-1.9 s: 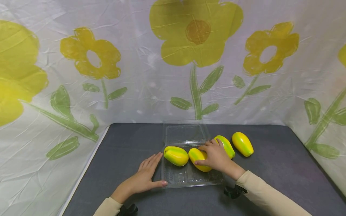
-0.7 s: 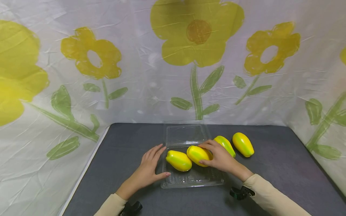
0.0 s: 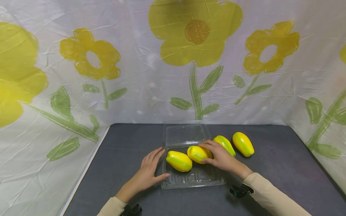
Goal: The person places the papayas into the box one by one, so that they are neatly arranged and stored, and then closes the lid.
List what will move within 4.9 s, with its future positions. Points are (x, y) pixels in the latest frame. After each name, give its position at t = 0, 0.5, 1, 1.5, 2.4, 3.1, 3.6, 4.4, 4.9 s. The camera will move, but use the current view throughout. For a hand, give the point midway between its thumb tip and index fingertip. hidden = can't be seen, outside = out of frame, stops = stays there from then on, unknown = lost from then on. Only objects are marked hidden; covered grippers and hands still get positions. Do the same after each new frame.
right hand: (195, 153) (195, 153) (180, 155) (174, 158) (175, 155) (193, 149) (200, 153) stops

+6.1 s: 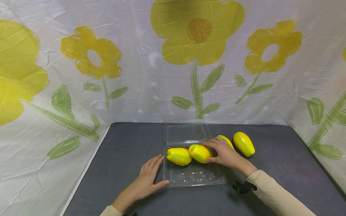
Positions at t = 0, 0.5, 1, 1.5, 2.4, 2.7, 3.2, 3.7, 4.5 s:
yellow-green papaya: (227, 140) (227, 140) (227, 140) (227, 140) (227, 150) (228, 150) (229, 150) (233, 150) (230, 149)
right hand: (200, 153) (203, 150) (211, 145) (220, 140) (223, 142) (223, 144) (227, 145) (228, 147) (230, 147)

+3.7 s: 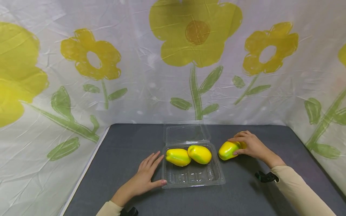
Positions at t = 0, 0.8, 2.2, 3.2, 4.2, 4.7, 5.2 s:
yellow-green papaya: (229, 150) (228, 148) (227, 147) (224, 149) (211, 155) (201, 162) (191, 168)
right hand: (227, 147) (229, 147) (228, 145) (225, 147) (213, 154) (203, 161) (194, 167)

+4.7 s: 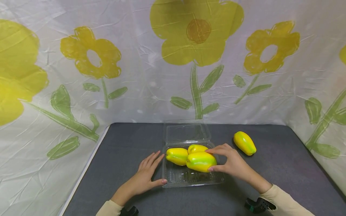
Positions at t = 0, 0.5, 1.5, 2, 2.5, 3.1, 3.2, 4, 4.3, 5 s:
yellow-green papaya: (202, 161) (192, 168) (182, 171) stops
right hand: (203, 160) (194, 166) (183, 170) (181, 171) (181, 171) (181, 171) (181, 171) (183, 171) (186, 170) (211, 154)

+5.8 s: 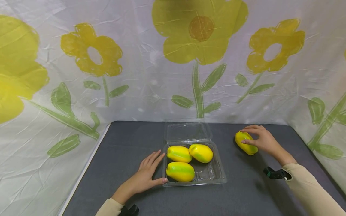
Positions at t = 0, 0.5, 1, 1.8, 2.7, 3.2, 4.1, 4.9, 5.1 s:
yellow-green papaya: (246, 143) (246, 143) (246, 144) (244, 144) (244, 144) (245, 144) (242, 145) (240, 144) (239, 144)
right hand: (237, 137) (236, 137) (236, 135) (243, 139) (242, 141) (243, 141) (241, 141) stops

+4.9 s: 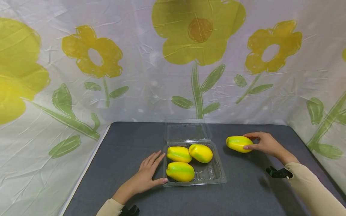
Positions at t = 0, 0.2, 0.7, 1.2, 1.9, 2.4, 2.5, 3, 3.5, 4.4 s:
yellow-green papaya: (240, 144) (238, 144) (232, 145) (223, 150) (211, 158) (207, 163) (206, 164) (205, 167) stops
right hand: (240, 141) (239, 141) (233, 143) (225, 148) (213, 156) (209, 161) (208, 162) (206, 165) (205, 168) (206, 169)

